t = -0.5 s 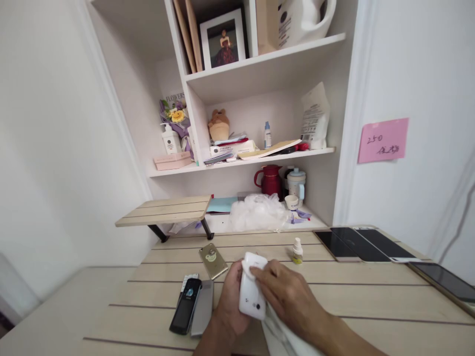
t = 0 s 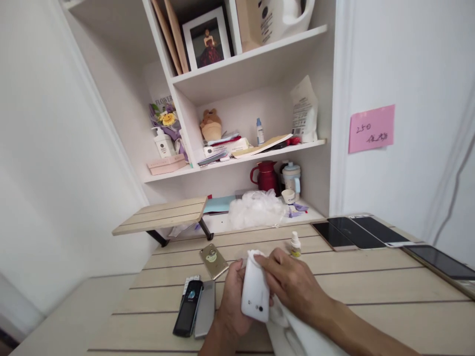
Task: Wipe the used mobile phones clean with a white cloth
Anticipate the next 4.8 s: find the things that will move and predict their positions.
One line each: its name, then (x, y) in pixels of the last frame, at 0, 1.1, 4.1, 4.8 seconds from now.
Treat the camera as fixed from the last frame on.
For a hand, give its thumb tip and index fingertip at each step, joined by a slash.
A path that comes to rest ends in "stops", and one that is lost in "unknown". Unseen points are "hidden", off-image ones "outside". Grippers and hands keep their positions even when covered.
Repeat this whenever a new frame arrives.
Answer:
white smartphone: (256, 288) (254, 279) (255, 289) (240, 275)
white cloth: (293, 333) (305, 308) (286, 335) (307, 320)
left hand: (247, 260)/(260, 267) (244, 258)/(263, 269) (244, 265)/(249, 269) (229, 255)/(248, 257)
right hand: (267, 275)/(252, 263) (260, 298)/(253, 300) (268, 272)/(256, 257) (258, 307)/(241, 301)

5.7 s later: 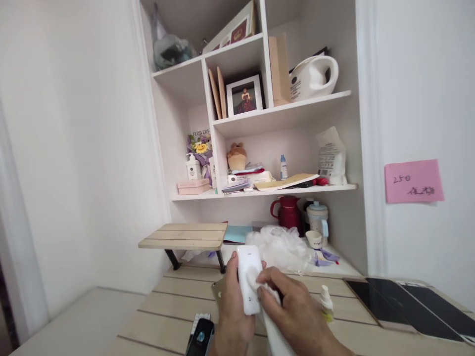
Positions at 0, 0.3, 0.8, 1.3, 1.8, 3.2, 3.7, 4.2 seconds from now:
white smartphone: (249, 279) (257, 292) (253, 289) (250, 282) (245, 281) (236, 274) (243, 276) (255, 284)
white cloth: (275, 331) (292, 345) outside outside outside (270, 347) (269, 345) (274, 344)
left hand: (240, 256)/(252, 257) (250, 258)/(260, 263) (249, 256)/(264, 265) (245, 255)/(262, 264) (233, 257)/(255, 264) (224, 254)/(233, 253) (234, 252)/(236, 252) (253, 259)/(251, 249)
right hand: (266, 291)/(259, 290) (279, 283)/(272, 280) (278, 294)/(269, 289) (275, 302)/(265, 302) (266, 303)/(260, 305) (264, 300)/(251, 296) (264, 303)/(254, 301) (272, 305)/(254, 294)

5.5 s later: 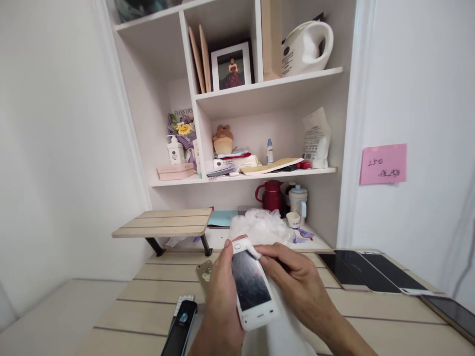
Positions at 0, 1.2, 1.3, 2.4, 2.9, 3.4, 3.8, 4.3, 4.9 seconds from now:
white smartphone: (251, 282) (217, 268) (216, 269) (252, 284) (250, 279) (248, 285) (233, 269) (234, 275) (235, 281)
white cloth: (284, 334) (229, 293) (242, 326) (270, 315) (266, 321) (265, 322) (240, 328) (259, 327) (256, 338)
left hand: (234, 243)/(249, 245) (190, 242)/(206, 229) (188, 244)/(204, 229) (232, 249)/(253, 243) (239, 251)/(257, 250) (232, 249)/(259, 246) (211, 239)/(234, 235) unknown
right hand: (262, 260)/(251, 253) (239, 302)/(232, 301) (239, 300)/(231, 301) (266, 267)/(260, 264) (265, 271)/(257, 265) (263, 276)/(250, 268) (247, 296)/(236, 300) (257, 288)/(245, 289) (253, 294)/(243, 297)

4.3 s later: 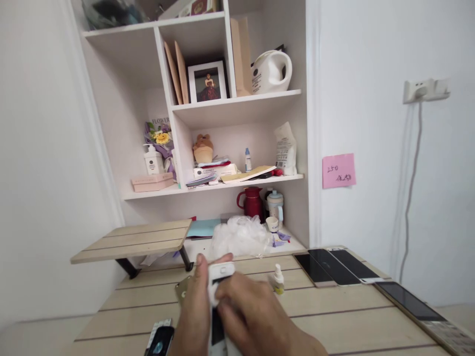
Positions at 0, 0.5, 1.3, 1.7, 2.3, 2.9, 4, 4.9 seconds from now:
white smartphone: (210, 292) (211, 298) (196, 284) (203, 280) (221, 278) (228, 290) (221, 286) (221, 280)
white cloth: (232, 346) outside (223, 345) (230, 341) (226, 343) (246, 328) (249, 336) outside
right hand: (231, 302)/(219, 306) (228, 309)/(217, 315) (211, 295)/(216, 302) (216, 289)/(218, 298) (230, 292)/(221, 290) (245, 273)/(236, 272) (245, 269)/(235, 265) (230, 299)/(217, 290)

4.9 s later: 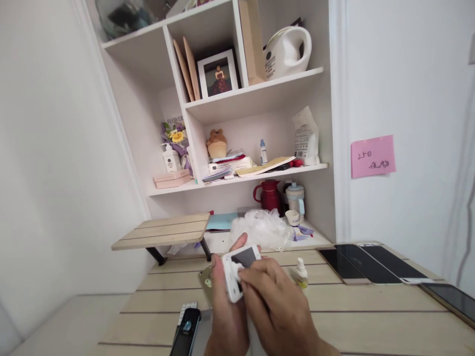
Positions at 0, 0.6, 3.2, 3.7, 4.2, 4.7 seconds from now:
white smartphone: (242, 269) (225, 271) (258, 275) (256, 272) (258, 280) (254, 281)
white cloth: (256, 341) (267, 330) (276, 322) (274, 322) (276, 323) (270, 329)
left hand: (217, 258)/(241, 239) (191, 258)/(227, 234) (243, 267)/(262, 250) (244, 261)/(267, 246) (244, 259)/(263, 247) (246, 258)/(264, 254)
right hand: (252, 288)/(239, 278) (267, 259)/(257, 254) (271, 262)/(260, 254) (268, 268)/(258, 259) (273, 265)/(261, 256) (273, 267)/(263, 257)

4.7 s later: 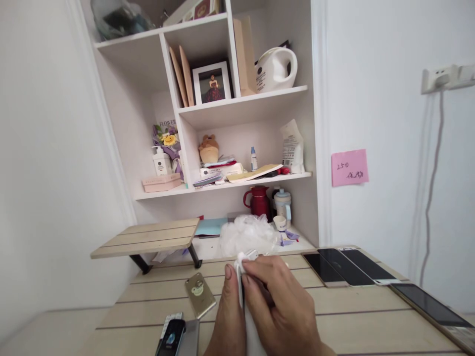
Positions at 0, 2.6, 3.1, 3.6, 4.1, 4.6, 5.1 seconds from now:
white smartphone: (240, 287) (214, 271) (232, 280) (253, 291) (249, 294) (231, 281) (229, 281)
white cloth: (253, 334) outside outside (274, 326) (272, 317) (258, 320) (262, 320)
left hand: (233, 264)/(251, 259) (209, 254)/(223, 254) unknown
right hand: (258, 273)/(249, 263) (232, 306)/(222, 315) (243, 295)/(231, 299) (270, 262)/(265, 265) (269, 269)/(264, 268) (252, 280)/(241, 277) (257, 288)/(238, 281)

